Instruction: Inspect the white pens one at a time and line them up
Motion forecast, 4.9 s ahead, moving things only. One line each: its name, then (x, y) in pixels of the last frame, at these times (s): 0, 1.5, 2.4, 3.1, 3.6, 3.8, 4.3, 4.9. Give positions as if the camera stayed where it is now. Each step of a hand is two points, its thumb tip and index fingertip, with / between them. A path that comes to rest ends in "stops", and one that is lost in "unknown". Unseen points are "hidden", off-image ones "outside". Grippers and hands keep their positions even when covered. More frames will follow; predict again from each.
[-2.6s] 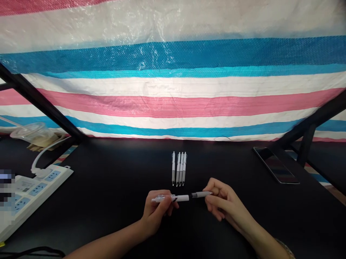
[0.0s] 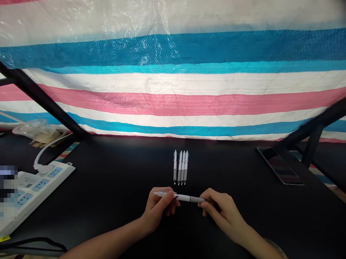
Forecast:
white pen with grey grip: (182, 197) (171, 183) (169, 181) (171, 166) (177, 169) (179, 169) stops
white pen with grey grip: (175, 167) (175, 167) (175, 167) (175, 167) (175, 167) (183, 171) stops
white pen with grey grip: (180, 167) (180, 167) (180, 167) (180, 167) (180, 167) (186, 170) stops
white pen with grey grip: (183, 167) (183, 167) (183, 167) (183, 167) (183, 167) (189, 170) stops
white pen with grey grip: (186, 167) (186, 167) (186, 167) (186, 167) (186, 167) (192, 170) stops
left hand: (172, 190)/(178, 207) (171, 175)/(165, 160) (168, 170)/(164, 159) (169, 165)/(170, 153) (174, 175)/(177, 165) (176, 179)/(181, 169) (175, 179)/(183, 171) (162, 164)/(166, 158)
right hand: (200, 202)/(200, 207) (191, 203)/(188, 206) (192, 203)/(188, 205) (196, 192)/(193, 194) (201, 183)/(196, 178) (201, 183)/(195, 178) (201, 185)/(195, 180) (213, 173)/(208, 168)

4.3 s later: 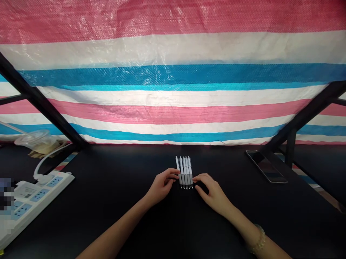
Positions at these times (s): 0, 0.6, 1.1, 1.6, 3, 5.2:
left hand: (173, 181)/(181, 174) (162, 168)/(165, 162) (151, 163)/(153, 157) (142, 158)/(142, 152) (156, 148)/(158, 144) outside
right hand: (198, 185)/(192, 182) (208, 174)/(203, 170) (225, 165)/(220, 161) (230, 162)/(226, 157) (230, 149)/(228, 148) (203, 163)/(199, 160)

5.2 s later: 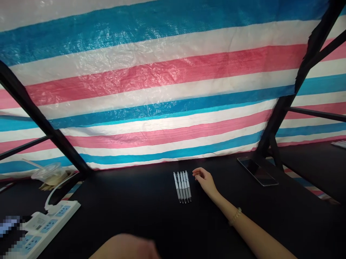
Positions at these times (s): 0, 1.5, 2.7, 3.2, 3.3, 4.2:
white pen with grey grip: (177, 187) (178, 190) (174, 192) (179, 192) (178, 193) (176, 202)
left hand: outside (172, 193)/(182, 191) (170, 193)/(182, 194) (175, 191)/(176, 179) (171, 186)/(166, 172) (172, 186)/(173, 184)
right hand: (197, 176)/(194, 174) (197, 183)/(194, 180) (186, 193)/(185, 203) (182, 202)/(181, 213) (182, 203)/(182, 213) (179, 210)/(176, 219)

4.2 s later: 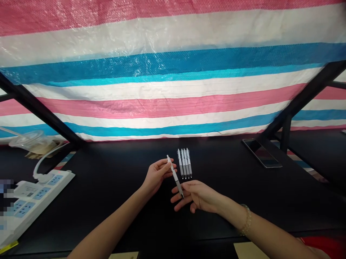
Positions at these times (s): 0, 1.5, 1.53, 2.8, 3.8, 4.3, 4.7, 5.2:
right hand: (180, 186)/(176, 194) (179, 197)/(182, 194) (179, 194)/(180, 194) (178, 191)/(180, 197) (179, 185)/(177, 193) (178, 190)/(179, 194) (179, 187)/(176, 192) (180, 197)/(172, 193)

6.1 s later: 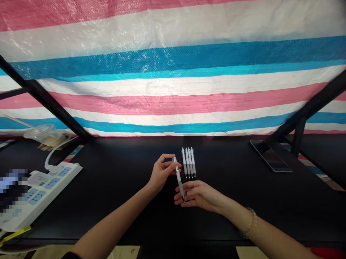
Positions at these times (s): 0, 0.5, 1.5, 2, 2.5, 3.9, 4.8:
white pen with grey grip: (179, 178) (180, 163) (180, 157) stops
white pen with grey grip: (184, 163) (184, 163) (199, 160) (178, 174) (181, 176) stops
left hand: (178, 162)/(175, 157) (180, 153)/(178, 144) (177, 161)/(178, 162) (174, 160)/(179, 159) (180, 164)/(181, 167) (182, 166)/(183, 168) (178, 163)/(180, 163)
right hand: (186, 197)/(177, 192) (190, 181)/(180, 172) (206, 173)/(206, 170) (185, 186)/(177, 186) (183, 192)/(185, 205) (183, 187)/(186, 200) (184, 188)/(182, 193)

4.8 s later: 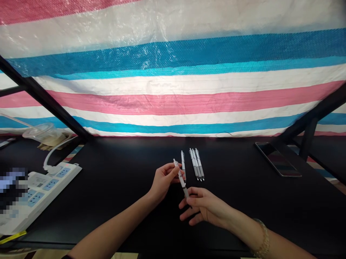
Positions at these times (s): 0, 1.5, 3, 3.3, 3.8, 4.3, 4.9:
left hand: (180, 167)/(182, 166) (174, 161)/(174, 161) (179, 167)/(179, 167) (179, 166)/(179, 166) (179, 166)/(179, 166) (179, 166)/(179, 166) (180, 169)/(180, 170)
right hand: (186, 194)/(184, 198) (184, 212)/(191, 208) (188, 189)/(181, 199) (187, 189)/(185, 204) (186, 197)/(187, 199) (187, 192)/(184, 197) (186, 195)/(184, 208)

